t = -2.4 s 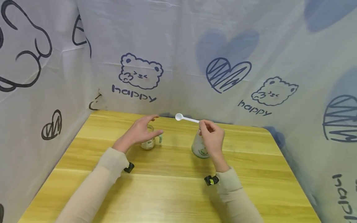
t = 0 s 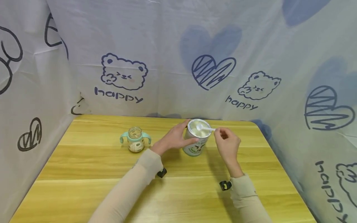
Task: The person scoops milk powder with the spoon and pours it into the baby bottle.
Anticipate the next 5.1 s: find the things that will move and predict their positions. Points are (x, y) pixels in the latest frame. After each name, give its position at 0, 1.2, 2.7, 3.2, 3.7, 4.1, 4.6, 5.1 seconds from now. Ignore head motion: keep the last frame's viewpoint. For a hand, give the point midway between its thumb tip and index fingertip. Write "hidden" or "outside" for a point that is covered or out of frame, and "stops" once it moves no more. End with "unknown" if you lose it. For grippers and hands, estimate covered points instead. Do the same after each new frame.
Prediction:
white plastic measuring spoon: (206, 129) (202, 131) (203, 129) (204, 128) (204, 127) (205, 126) (205, 121) (193, 120)
left hand: (193, 128) (195, 127) (195, 128) (195, 128) (195, 128) (194, 128) (188, 124) (175, 120)
right hand: (214, 129) (201, 131) (205, 128) (209, 126) (210, 125) (212, 125) (214, 121) (202, 120)

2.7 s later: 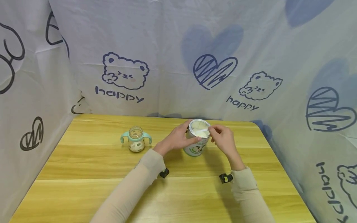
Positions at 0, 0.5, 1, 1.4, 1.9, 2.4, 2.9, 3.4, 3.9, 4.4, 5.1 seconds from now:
white plastic measuring spoon: (204, 129) (206, 128) (206, 127) (206, 126) (206, 121) (194, 120) (181, 121) (171, 121) (162, 122) (154, 124) (147, 126)
left hand: (196, 128) (196, 128) (196, 128) (195, 128) (189, 124) (176, 120) (161, 121) (150, 124) (143, 128) (138, 131) (137, 132)
right hand: (206, 128) (210, 126) (211, 126) (213, 125) (215, 121) (203, 119) (191, 120) (180, 120) (171, 120) (163, 122) (156, 124)

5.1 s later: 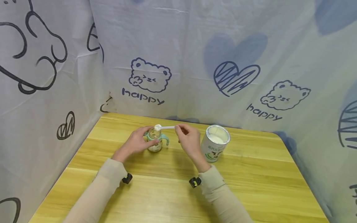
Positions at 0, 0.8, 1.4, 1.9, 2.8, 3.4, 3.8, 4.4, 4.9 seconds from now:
white plastic measuring spoon: (166, 128) (165, 129) (163, 130) (162, 132) (161, 131) (164, 130) (166, 129) (168, 128) (178, 125)
right hand: (174, 126) (172, 127) (170, 130) (168, 133) (167, 134) (171, 130) (174, 128) (178, 125) (187, 123)

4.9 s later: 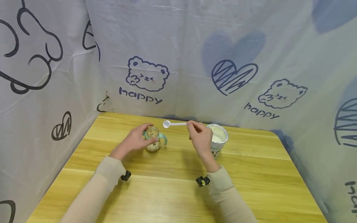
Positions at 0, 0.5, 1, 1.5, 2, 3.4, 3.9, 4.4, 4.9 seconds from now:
white plastic measuring spoon: (176, 124) (192, 122) (207, 123) (216, 126) (222, 129) (224, 133) (222, 134) (219, 134) (219, 136)
left hand: (156, 130) (162, 126) (175, 125) (189, 126) (197, 128) (209, 132) stops
right hand: (186, 122) (202, 121) (216, 123) (226, 125) (232, 128) (230, 133) (224, 134) (220, 136) (219, 136)

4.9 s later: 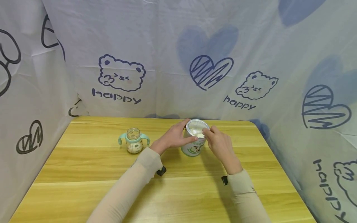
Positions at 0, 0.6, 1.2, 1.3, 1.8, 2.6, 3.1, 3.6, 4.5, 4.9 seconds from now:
white plastic measuring spoon: (201, 131) (199, 132) (199, 132) (199, 132) (200, 132) (203, 131) (204, 130) (204, 128) (205, 127) (203, 123)
left hand: (193, 127) (193, 128) (193, 128) (193, 128) (192, 127) (193, 129) (194, 129) (193, 129) (190, 127) (186, 124)
right hand: (201, 132) (198, 133) (199, 135) (199, 135) (201, 136) (205, 130) (208, 128) (207, 127) (213, 125) (211, 123)

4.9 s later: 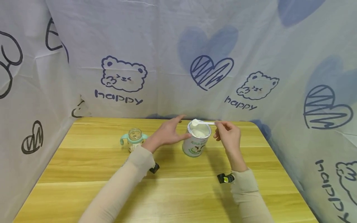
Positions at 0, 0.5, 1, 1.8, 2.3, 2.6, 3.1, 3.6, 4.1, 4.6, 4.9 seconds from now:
white plastic measuring spoon: (204, 123) (191, 121) (177, 120) (160, 122) (152, 124) (149, 126) (145, 129) stops
left hand: (187, 124) (175, 123) (160, 122) (142, 128) (138, 132) stops
right hand: (212, 122) (200, 120) (187, 119) (170, 119) (162, 121) (158, 123) (153, 125) (151, 126) (149, 128) stops

